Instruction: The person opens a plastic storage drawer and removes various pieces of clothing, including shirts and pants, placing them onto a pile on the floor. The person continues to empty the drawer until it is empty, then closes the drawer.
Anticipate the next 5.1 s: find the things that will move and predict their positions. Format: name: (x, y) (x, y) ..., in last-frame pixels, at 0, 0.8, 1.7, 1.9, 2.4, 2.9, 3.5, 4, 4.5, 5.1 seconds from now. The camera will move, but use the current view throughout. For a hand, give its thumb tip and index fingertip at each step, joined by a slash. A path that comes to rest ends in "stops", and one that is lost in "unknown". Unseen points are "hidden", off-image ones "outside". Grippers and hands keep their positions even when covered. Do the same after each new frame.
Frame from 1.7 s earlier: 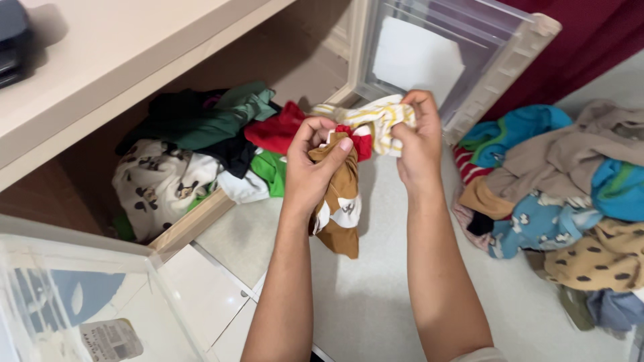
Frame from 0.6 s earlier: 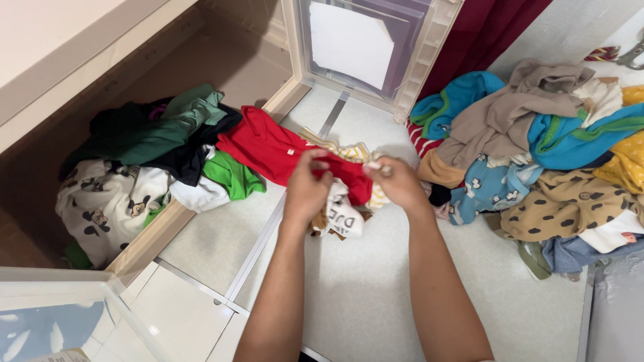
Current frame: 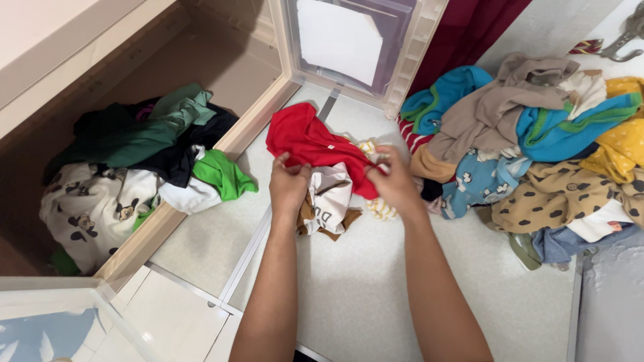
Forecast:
bunch of red, brown and yellow-striped clothes: (327, 156) (345, 149) (354, 173) stops
dark green garment: (116, 143) (116, 143) (116, 143) (116, 143) (119, 139) (121, 142) (141, 140) (137, 137) (175, 109) (320, 94)
light green garment: (184, 106) (184, 106) (184, 106) (184, 106) (184, 106) (184, 106) (181, 108) (175, 113) (200, 146) (296, 142)
left hand: (309, 165)/(286, 154) (336, 142)/(330, 154) (220, 154)/(216, 143) (162, 163)/(140, 148) (136, 172)/(92, 162) (140, 173)/(129, 163) (149, 172)/(117, 158) (159, 175)/(134, 157) (207, 148)/(147, 118) (275, 131)/(276, 122)
right hand: (367, 168)/(377, 153) (366, 149)/(372, 131) (268, 144)/(270, 129) (211, 138)/(209, 115) (157, 151)/(157, 108) (151, 151)/(155, 129) (147, 152)/(177, 111) (147, 148)/(151, 131) (188, 116)/(176, 103) (322, 94)/(323, 86)

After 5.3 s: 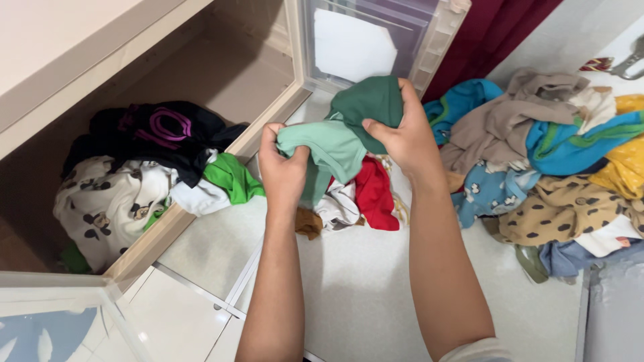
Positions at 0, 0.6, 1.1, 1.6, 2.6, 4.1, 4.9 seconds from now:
bunch of red, brown and yellow-striped clothes: (369, 191) (369, 191) (369, 191) (329, 221) (572, 82) outside outside
dark green garment: (368, 106) (411, 106) (357, 176) (353, 176) outside outside outside
light green garment: (322, 151) (324, 148) (322, 172) (384, 165) (600, 141) (642, 114) outside
left hand: (303, 142)/(293, 136) (323, 140)/(302, 125) (329, 183)/(319, 153) (360, 192)/(332, 159) outside outside (639, 153)/outside
right hand: (363, 122)/(376, 84) (400, 130)/(426, 73) (357, 176)/(374, 169) (349, 204)/(355, 163) outside outside outside

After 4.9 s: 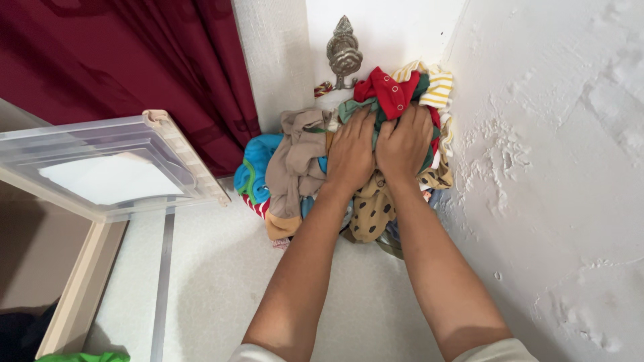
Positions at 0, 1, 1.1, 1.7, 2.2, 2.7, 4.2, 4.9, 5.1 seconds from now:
bunch of red, brown and yellow-striped clothes: (387, 90) (332, 155) stops
dark green garment: (418, 96) (406, 140) stops
light green garment: (352, 109) (356, 122) stops
bunch of Mickey-print, navy and bright green clothes: (25, 342) (25, 342) (25, 342) (25, 342) outside outside outside outside outside
left hand: (371, 138)/(372, 110) (311, 216)/(316, 193) (280, 230)/(281, 211) outside outside outside outside outside (118, 361)/(106, 355)
right hand: (391, 120)/(405, 106) (338, 160)/(347, 138) (290, 184)/(290, 163) (92, 331)/(71, 313) outside outside outside (25, 344)/(15, 329) (111, 316)/(107, 307)

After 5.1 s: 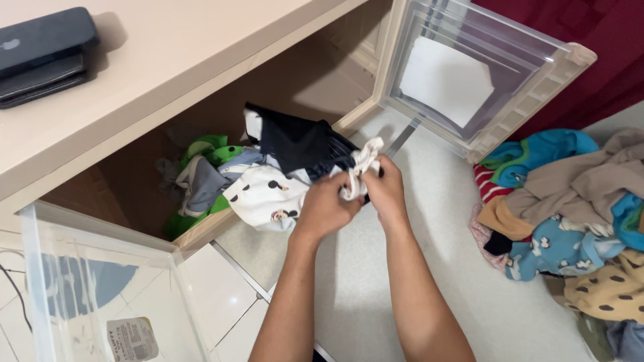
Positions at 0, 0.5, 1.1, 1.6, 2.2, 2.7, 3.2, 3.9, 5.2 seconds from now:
bunch of Mickey-print, navy and bright green clothes: (297, 171) (298, 169) (314, 171) (390, 182) (368, 190) (398, 177) (386, 202) (441, 221) outside
left hand: (359, 200)/(355, 189) (342, 190)/(336, 182) (335, 183)/(323, 167) (408, 205)/(410, 178) (318, 177)/(312, 165) (369, 128)/(371, 116) (365, 186)/(337, 163) (437, 216)/(422, 183) outside
right hand: (361, 167)/(360, 159) (351, 166)/(361, 140) (341, 193)/(352, 165) (431, 189)/(443, 168) (400, 203)/(425, 169) (462, 171)/(471, 160) (414, 224)/(438, 172) (460, 243)/(487, 203) outside

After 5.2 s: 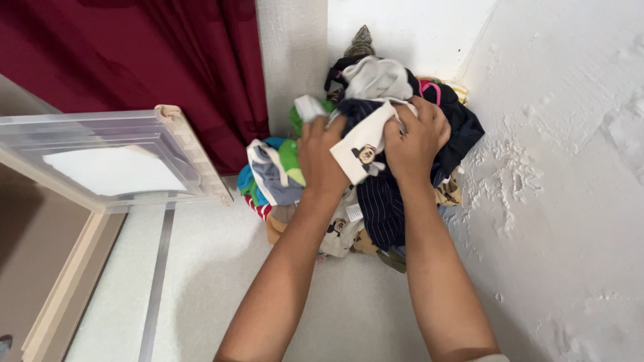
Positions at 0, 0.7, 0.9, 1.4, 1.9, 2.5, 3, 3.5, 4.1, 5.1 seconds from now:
left hand: (358, 140)/(344, 116) (363, 109)/(335, 64) (362, 120)/(348, 93) (379, 134)/(376, 110) (331, 96)/(313, 105) (325, 141)/(302, 117) (260, 207)/(254, 190) (104, 304)/(89, 291) outside outside
right hand: (392, 121)/(393, 106) (374, 114)/(397, 92) (375, 117)/(386, 91) (397, 126)/(402, 109) (374, 96)/(383, 90) (383, 126)/(391, 107) (290, 206)/(275, 204) (137, 275)/(113, 268) outside outside

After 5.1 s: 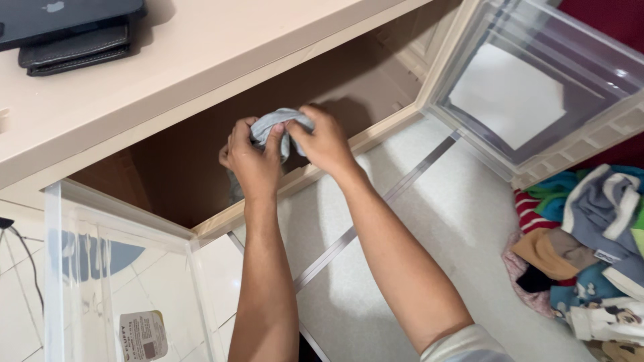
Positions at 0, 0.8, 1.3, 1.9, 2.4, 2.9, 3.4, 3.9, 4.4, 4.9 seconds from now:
light gray garment: (274, 131) (481, 213) (535, 292) (524, 299) outside outside outside outside outside outside
left hand: (282, 125)/(262, 126) (467, 216)/(470, 205) (508, 239)/(546, 224) (517, 308)/(531, 289) outside outside outside outside outside (628, 157)/(624, 129)
right hand: (288, 122)/(295, 119) (520, 207)/(534, 217) (628, 308)/(641, 287) (531, 321)/(568, 288) outside outside outside outside outside (637, 169)/outside

